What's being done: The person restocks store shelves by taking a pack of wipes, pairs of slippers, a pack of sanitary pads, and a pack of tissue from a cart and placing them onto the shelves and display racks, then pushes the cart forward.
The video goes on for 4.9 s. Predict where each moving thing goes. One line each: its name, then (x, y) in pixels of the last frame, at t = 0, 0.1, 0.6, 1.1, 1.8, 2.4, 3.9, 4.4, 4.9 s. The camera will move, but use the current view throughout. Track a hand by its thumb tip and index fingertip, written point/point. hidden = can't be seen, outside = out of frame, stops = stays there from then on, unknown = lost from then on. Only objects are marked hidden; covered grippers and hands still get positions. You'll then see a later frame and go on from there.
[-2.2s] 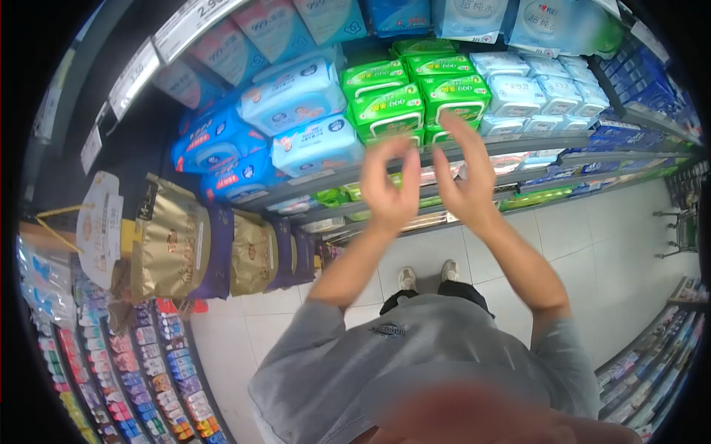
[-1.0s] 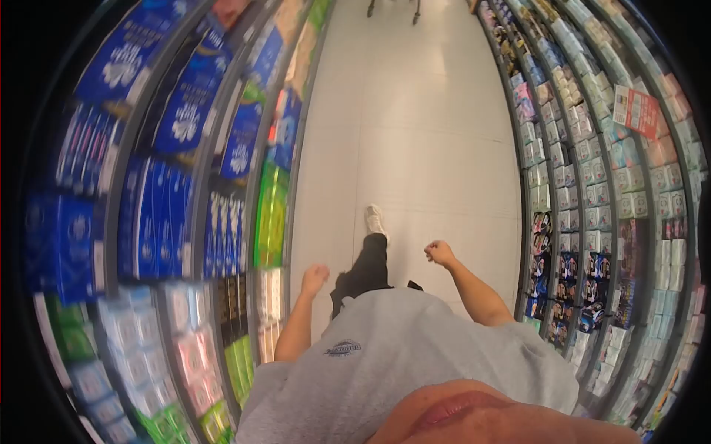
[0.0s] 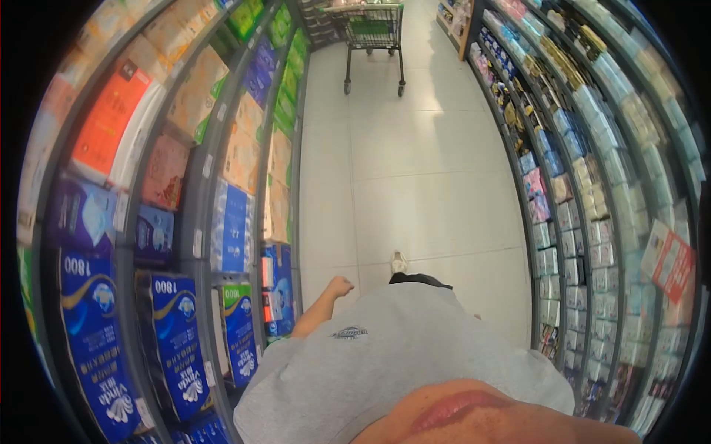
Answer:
pink and blue wipes pack: hidden hidden hidden hidden hidden outside outside (415, 14) (396, 60)
left hand: (353, 287)/(350, 288) (338, 273)/(336, 276) (332, 220)/(335, 218) (375, 64)/(375, 66) (414, 4)/(413, 5) outside outside (422, 18)/(420, 20) (406, 62)/(405, 68)
right hand: (463, 319)/(464, 314) (458, 281)/(461, 281) (440, 133)/(441, 137) (467, 151)/(468, 154) (449, 14)/(450, 17) outside outside (415, 12)/(412, 16) (392, 56)/(390, 63)

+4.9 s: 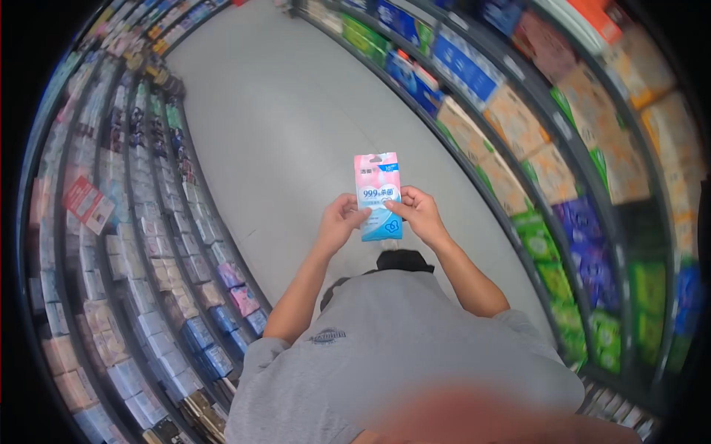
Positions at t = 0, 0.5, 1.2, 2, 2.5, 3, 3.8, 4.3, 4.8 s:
pink and blue wipes pack: (379, 196) (291, 74) (267, 4) outside outside outside outside outside outside
left hand: (367, 210)/(365, 203) (287, 84)/(288, 85) (263, 9)/(265, 11) outside outside outside outside outside outside
right hand: (390, 202)/(390, 195) (298, 72)/(302, 72) (272, 4)/(274, 5) outside outside outside outside outside outside

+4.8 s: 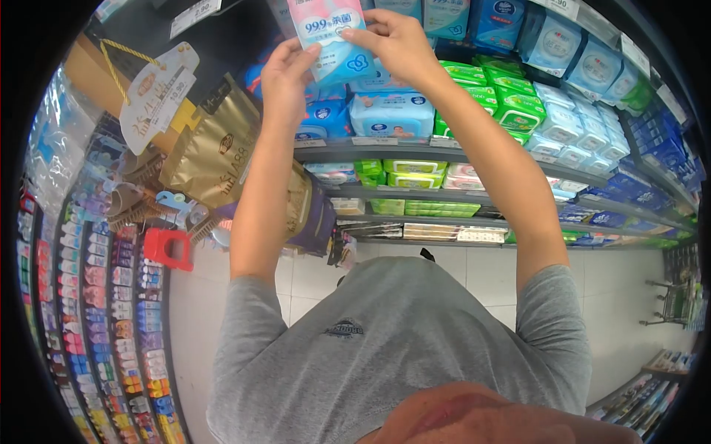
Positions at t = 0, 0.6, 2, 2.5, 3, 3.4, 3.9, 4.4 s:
pink and blue wipes pack: (331, 33) (340, 17) (352, 15) hidden hidden hidden hidden hidden
left hand: (316, 46)/(315, 38) (325, 22)/(324, 19) (362, 72)/(348, 57) (490, 312)/(493, 312) (507, 317)/(501, 315) (569, 298)/(565, 296) (629, 335)/(627, 332) (629, 313)/(627, 313)
right hand: (344, 35)/(353, 23) (344, 17)/(357, 7) (487, 173)/(490, 167) (469, 427)/(468, 429) (565, 373)/(562, 373) (558, 418)/(555, 419) (568, 404)/(564, 404) (649, 373)/(647, 373)

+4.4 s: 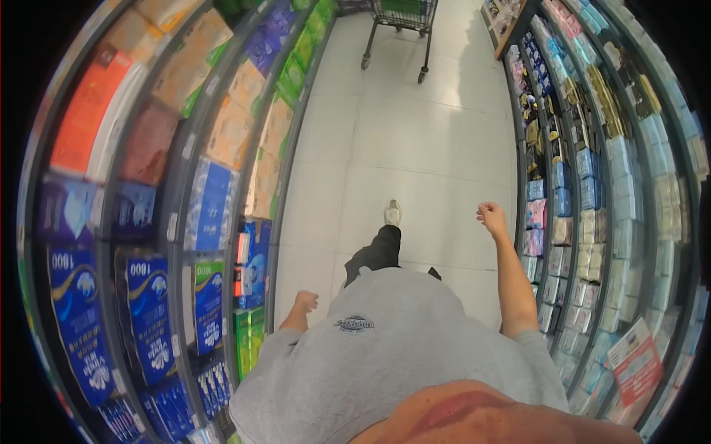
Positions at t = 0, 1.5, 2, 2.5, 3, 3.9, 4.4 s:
left hand: (317, 296)/(317, 300) (461, 7)/(457, 8) outside outside outside outside outside
right hand: (479, 207)/(478, 209) (497, 32)/(499, 35) outside outside outside outside outside

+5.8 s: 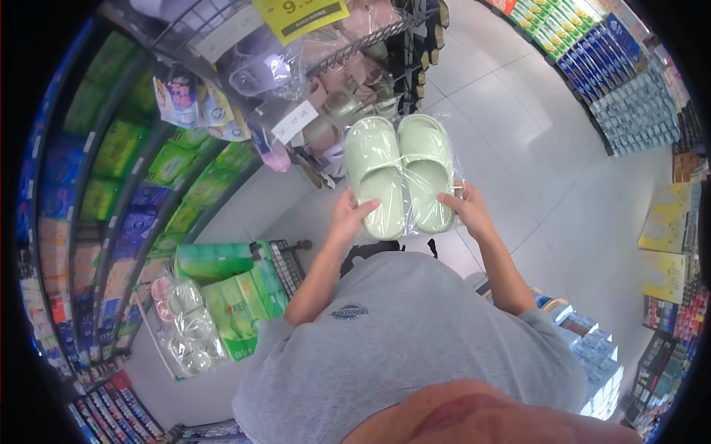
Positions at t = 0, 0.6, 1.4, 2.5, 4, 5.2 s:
bagged pair of pale green slippers: (401, 175) (406, 27) (368, 5) stops
bagged pair of pale green slippers: (187, 304) (187, 304) (187, 304) (187, 304) (191, 314) (228, 249)
left hand: (376, 202)/(369, 185) (380, 37)/(378, 36) (358, 10)/(341, 15) (405, 271)/(402, 276) (202, 335)/(210, 326) (261, 297)/(254, 282)
right hand: (444, 195)/(443, 187) (450, 24)/(448, 27) outside (453, 143)/(454, 144) (181, 295)/(190, 287) (260, 266)/(257, 243)

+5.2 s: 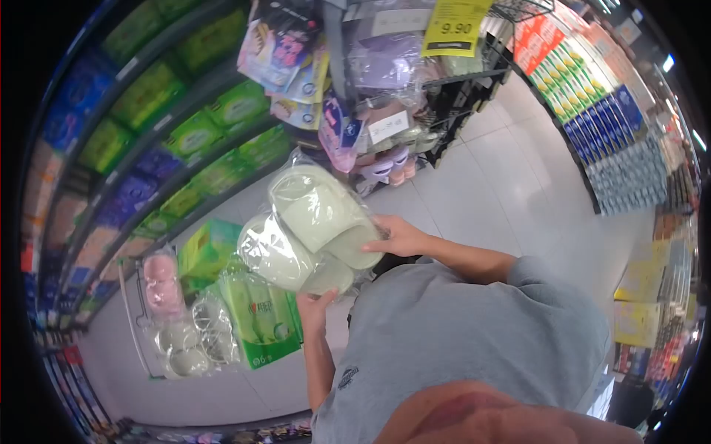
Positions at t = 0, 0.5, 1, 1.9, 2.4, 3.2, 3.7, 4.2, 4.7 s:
bagged pair of pale green slippers: (309, 231) (470, 42) outside outside hidden hidden hidden hidden hidden
left hand: (335, 292)/(324, 276) (452, 99)/(433, 69) outside outside (549, 33)/(536, 22) (464, 333)/(467, 333) (386, 349)/(386, 348) (371, 380)/(373, 379) (226, 364)/(233, 367)
right hand: (366, 252)/(357, 228) (525, 87)/(508, 73) outside (511, 2)/(507, 1) (542, 37)/(540, 31) (468, 177)/(471, 176) (364, 270)/(364, 268) (331, 261)/(334, 258) (203, 313)/(201, 289)

